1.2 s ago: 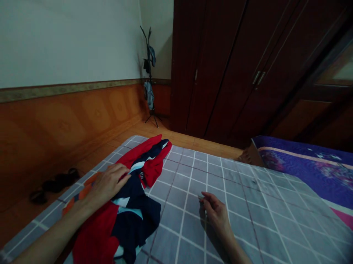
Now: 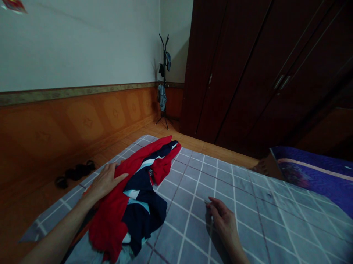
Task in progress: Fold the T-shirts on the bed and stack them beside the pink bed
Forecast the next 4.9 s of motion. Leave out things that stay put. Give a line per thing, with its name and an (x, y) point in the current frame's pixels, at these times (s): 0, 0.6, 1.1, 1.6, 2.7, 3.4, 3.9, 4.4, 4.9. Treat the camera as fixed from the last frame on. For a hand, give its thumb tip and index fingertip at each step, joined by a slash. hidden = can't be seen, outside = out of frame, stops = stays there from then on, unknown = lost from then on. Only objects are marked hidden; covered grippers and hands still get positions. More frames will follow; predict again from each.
red T-shirt with cartoon eyes: (115, 197) (113, 194) (150, 203) (210, 241) (219, 230) (216, 231) (210, 217) (207, 220) (207, 223)
navy garment with red and light blue panels: (143, 197) (143, 197) (143, 197) (143, 197) (136, 172) (137, 178) stops
left hand: (125, 172)/(119, 166) (111, 166)/(111, 169) (193, 158)/(195, 163) (225, 224)/(229, 224) (148, 215)/(145, 218) (192, 172)/(192, 174) (186, 168)/(187, 167) (206, 191)/(203, 194) (215, 211)/(219, 212)
right hand: (209, 203)/(208, 199) (209, 203)/(207, 199) (212, 203)/(206, 199) (241, 211)/(237, 208) (267, 210)/(257, 203) (220, 211)/(218, 203) (240, 198)/(235, 200) (202, 210)/(199, 210) (213, 200)/(216, 215)

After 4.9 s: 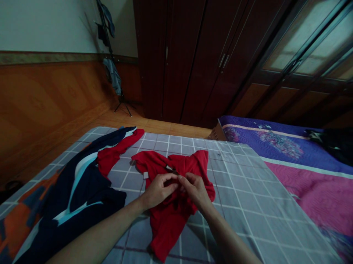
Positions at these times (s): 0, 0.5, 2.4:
red T-shirt with cartoon eyes: (174, 198) (180, 192) (222, 216)
left hand: (180, 185)/(184, 183) (158, 170)/(167, 166) (182, 226)/(191, 199)
right hand: (178, 176)/(182, 187) (221, 157)/(227, 148) unknown

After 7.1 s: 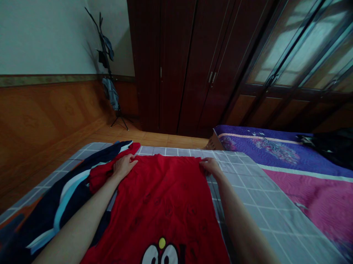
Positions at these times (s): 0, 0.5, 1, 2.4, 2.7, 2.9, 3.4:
left hand: (136, 161)/(134, 160) (129, 154)/(129, 156) (124, 153)/(123, 155) (133, 160)/(130, 153) unknown
right hand: (199, 163)/(200, 164) (199, 160)/(199, 164) (197, 161)/(200, 165) (196, 163)/(200, 167) (210, 148)/(210, 151) (205, 154)/(207, 156) (204, 155)/(203, 153)

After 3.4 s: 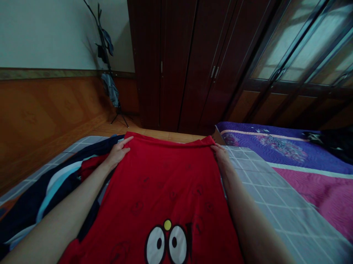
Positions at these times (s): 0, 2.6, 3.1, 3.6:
left hand: (133, 150)/(135, 139) (132, 147)/(130, 149) (128, 147)/(127, 146) (141, 154)/(141, 146)

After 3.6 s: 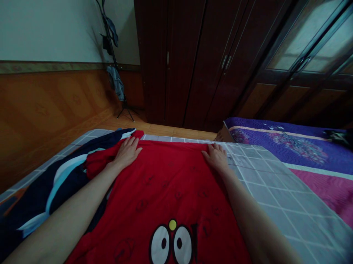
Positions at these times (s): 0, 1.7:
left hand: (145, 149)/(145, 141) (114, 179)/(125, 173)

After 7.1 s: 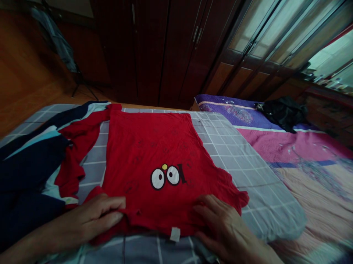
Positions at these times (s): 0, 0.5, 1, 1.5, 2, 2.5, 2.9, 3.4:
red T-shirt with cartoon eyes: (160, 165) (160, 171) (161, 173) (160, 166) (162, 165) stops
right hand: (201, 229)/(193, 213) (228, 230)/(211, 222) (186, 230)/(175, 227) (99, 245)/(99, 204) (107, 242)/(102, 204) outside/(97, 223) outside/(87, 257) unknown

